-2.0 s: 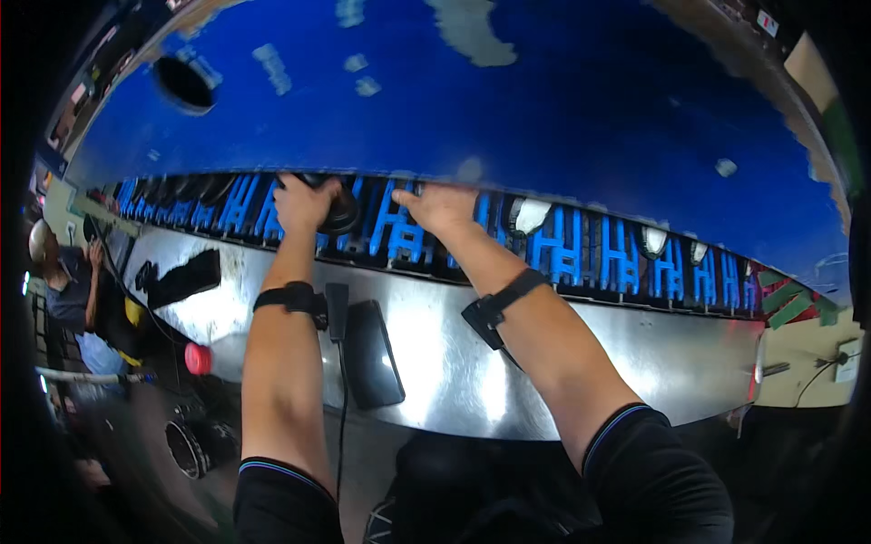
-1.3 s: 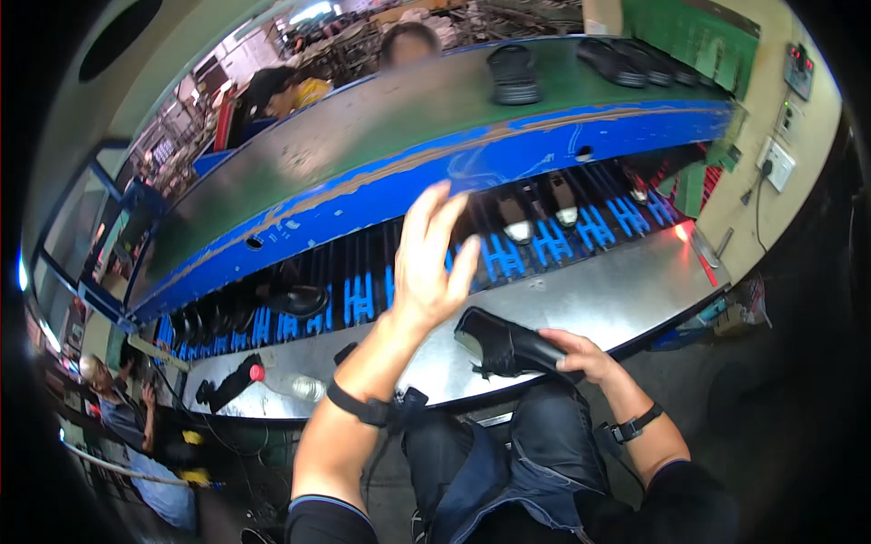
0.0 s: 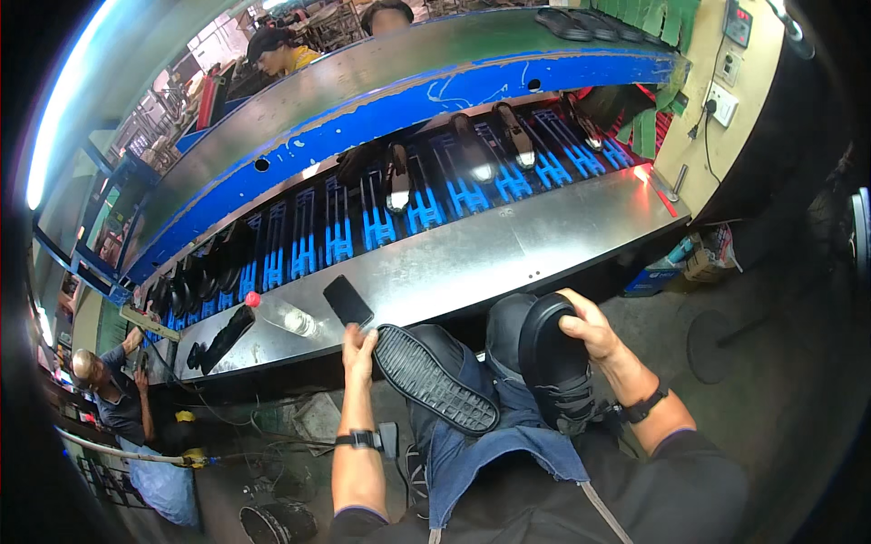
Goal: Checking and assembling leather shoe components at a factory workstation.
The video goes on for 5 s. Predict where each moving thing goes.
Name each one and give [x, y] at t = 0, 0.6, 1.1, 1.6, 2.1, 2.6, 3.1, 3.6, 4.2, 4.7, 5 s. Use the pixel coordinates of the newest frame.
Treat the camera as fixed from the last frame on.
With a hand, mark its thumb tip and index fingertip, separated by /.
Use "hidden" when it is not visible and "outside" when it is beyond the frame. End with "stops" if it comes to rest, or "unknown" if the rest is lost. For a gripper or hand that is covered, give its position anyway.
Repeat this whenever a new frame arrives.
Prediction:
black leather shoe on green last: [558, 362] [555, 339] [500, 405] [502, 402] [501, 404] [505, 400] [529, 363] [542, 353] [523, 340] [423, 396] [433, 400]
black rubber sole: [435, 381] [426, 383] [441, 355] [451, 349] [452, 352] [460, 367] [481, 339] [495, 326] [473, 318] [450, 370] [468, 367]
left hand: [369, 331]/[362, 326] [362, 351]/[408, 340] [398, 332]/[452, 329] [426, 349]/[469, 336] [433, 359]/[469, 342] [474, 403]/[462, 346] [514, 382]/[461, 321] [486, 356]/[482, 301] [503, 365]/[458, 294] [377, 364]/[420, 333] [388, 367]/[438, 344]
right hand: [562, 320]/[544, 307] [574, 310]/[543, 322] [528, 385]/[493, 389] [526, 384]/[498, 389] [523, 386]/[500, 392] [535, 391]/[509, 398] [551, 355]/[516, 366] [562, 320]/[518, 333] [551, 313]/[507, 324] [428, 360]/[415, 317] [451, 337]/[423, 309]

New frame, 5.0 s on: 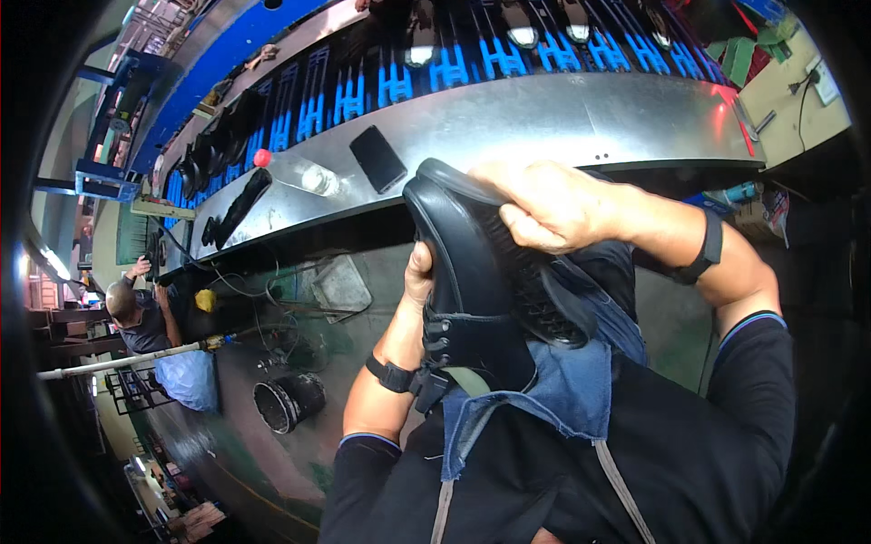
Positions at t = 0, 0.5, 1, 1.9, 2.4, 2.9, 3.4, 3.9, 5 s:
black leather shoe on green last: [465, 296] [497, 251] [503, 221] [512, 179] [511, 153] [525, 230] [548, 230] [481, 234] [516, 241]
black rubber sole: [524, 265] [531, 236] [519, 244] [537, 221] [515, 182] [524, 270] [492, 247] hidden [502, 171]
left hand: [412, 246]/[480, 219] [446, 185]/[498, 193] [460, 168]/[498, 160] [521, 252]/[515, 222] [502, 176]/[497, 163] [533, 318]/[493, 219] [501, 267]/[442, 168] [438, 233]/[463, 197] [521, 217]/[483, 172]
right hand: [503, 215]/[469, 171] [555, 300]/[525, 264] [522, 159]/[512, 163] [547, 236]/[546, 204] [520, 165]/[536, 152] [545, 265]/[515, 212] [625, 265]/[568, 186] [544, 318]/[529, 195] [503, 200]/[492, 155]

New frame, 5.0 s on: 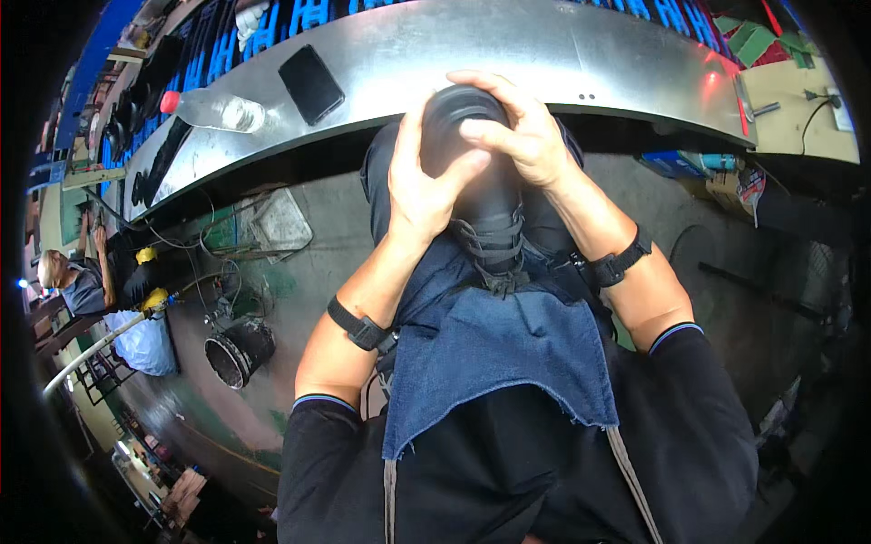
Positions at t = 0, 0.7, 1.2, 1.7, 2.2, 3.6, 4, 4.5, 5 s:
black leather shoe on green last: [479, 190] [530, 125] [270, 8] [268, 20] [236, 23] stops
black rubber sole: [463, 95] [557, 152] [295, 4] hidden hidden hidden hidden hidden hidden
black leather shoe on green last: outside outside outside outside [603, 58] [563, 35] [563, 35] [681, 114] [617, 245]
black rubber sole: hidden hidden hidden hidden hidden [431, 189] [417, 184] [372, 212] [367, 214]
left hand: [485, 156]/[437, 94] [506, 172]/[478, 114] outside/[211, 20] outside/[229, 19] unknown
right hand: [463, 133]/[451, 73] [603, 47]/[568, 69] [307, 8]/outside outside [631, 128]/[646, 86] unknown

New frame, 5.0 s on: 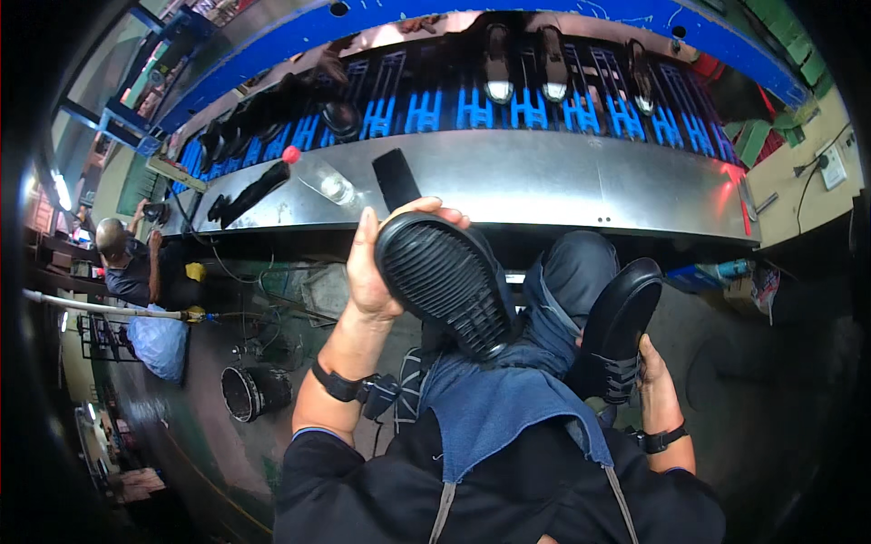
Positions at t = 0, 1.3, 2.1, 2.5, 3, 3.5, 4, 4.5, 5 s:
black leather shoe on green last: [616, 333] [553, 347] [596, 311] [615, 304] [599, 295] [618, 295] [551, 237] [504, 302] [496, 310]
black rubber sole: [446, 283] [516, 298] [550, 275] [586, 247] [563, 233] [588, 247] [542, 139] [529, 237] [558, 297]
left hand: [361, 208]/[437, 202] [515, 293]/[563, 263] [588, 340]/[557, 234] [579, 301]/[594, 218] [578, 230]/[582, 182] [597, 278]/[602, 205] [569, 248]/[534, 190] [496, 271]/[501, 214] [505, 249]/[471, 177]
right hand: [640, 330]/[604, 321] [586, 334]/[543, 316] [621, 304]/[566, 293] [618, 282]/[577, 270] [621, 263]/[563, 259] [623, 266]/[582, 249] [589, 261]/[572, 222] [523, 272]/[537, 195] [523, 257]/[504, 210]

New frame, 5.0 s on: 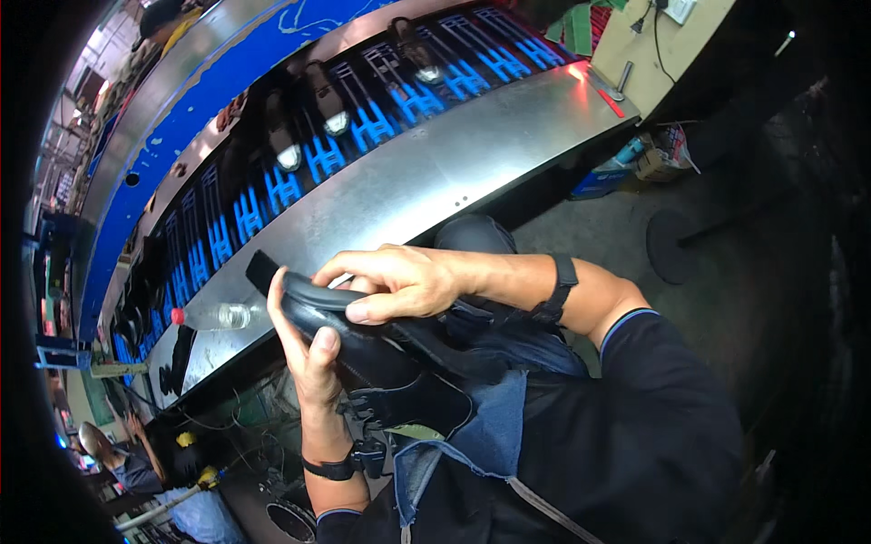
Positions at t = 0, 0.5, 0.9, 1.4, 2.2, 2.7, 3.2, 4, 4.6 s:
black leather shoe on green last: [378, 367] [397, 352] [381, 272] [385, 284] [377, 239] [384, 242] [351, 307] [401, 295] [450, 275]
black rubber sole: [415, 333] [395, 300] [406, 321] [428, 333] [385, 253] [390, 262] [383, 253] [372, 240] [430, 252]
left hand: [328, 330]/[288, 269] [329, 292]/[367, 273] [348, 317]/[364, 303] [414, 349]/[412, 338] [382, 273]/[374, 259] [381, 274]/[375, 254] [255, 297]/[239, 255] [390, 263]/[363, 241] [421, 336]/[402, 317]
right hand: [355, 323]/[322, 286] [468, 361]/[424, 345] [375, 301]/[352, 243] [438, 322]/[439, 315] [386, 256]/[389, 237] [388, 236]/[383, 235] [379, 211]/[370, 166] [387, 258]/[377, 233] [502, 235]/[487, 227]

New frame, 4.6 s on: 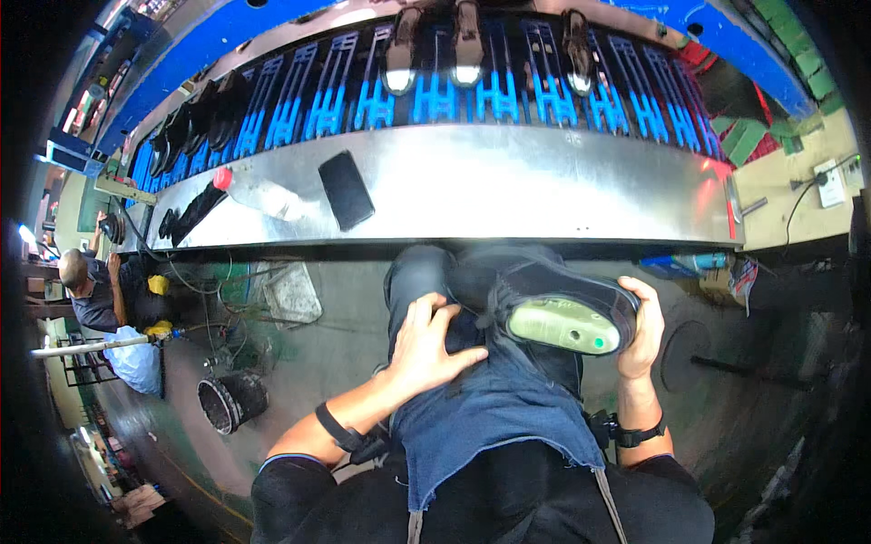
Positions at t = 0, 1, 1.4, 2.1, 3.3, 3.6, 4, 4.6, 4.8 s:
black leather shoe on green last: [551, 302] [292, 96] hidden hidden hidden hidden hidden hidden hidden
black leather shoe on green last: [401, 54] [438, 71] [564, 195] [723, 437] [503, 436] [518, 440] [515, 435] [522, 456] [524, 443]
black rubber sole: hidden outside outside [435, 326] [413, 350] [439, 372] [443, 376] [440, 393] [453, 370]
left hand: [488, 343]/[471, 310] [338, 93]/[317, 87] outside [492, 397]/[484, 390] [370, 341]/[447, 318] [427, 384]/[496, 353] [437, 398]/[498, 357] [443, 426]/[492, 369] [474, 460]/[481, 377]
right hand: [624, 298]/[606, 278] [487, 97]/[474, 93] [580, 235]/[594, 216] [633, 307]/[662, 250] [529, 392]/[481, 367] [545, 412]/[502, 386] [538, 411]/[500, 386] [539, 417]/[497, 389] [539, 407]/[497, 383]

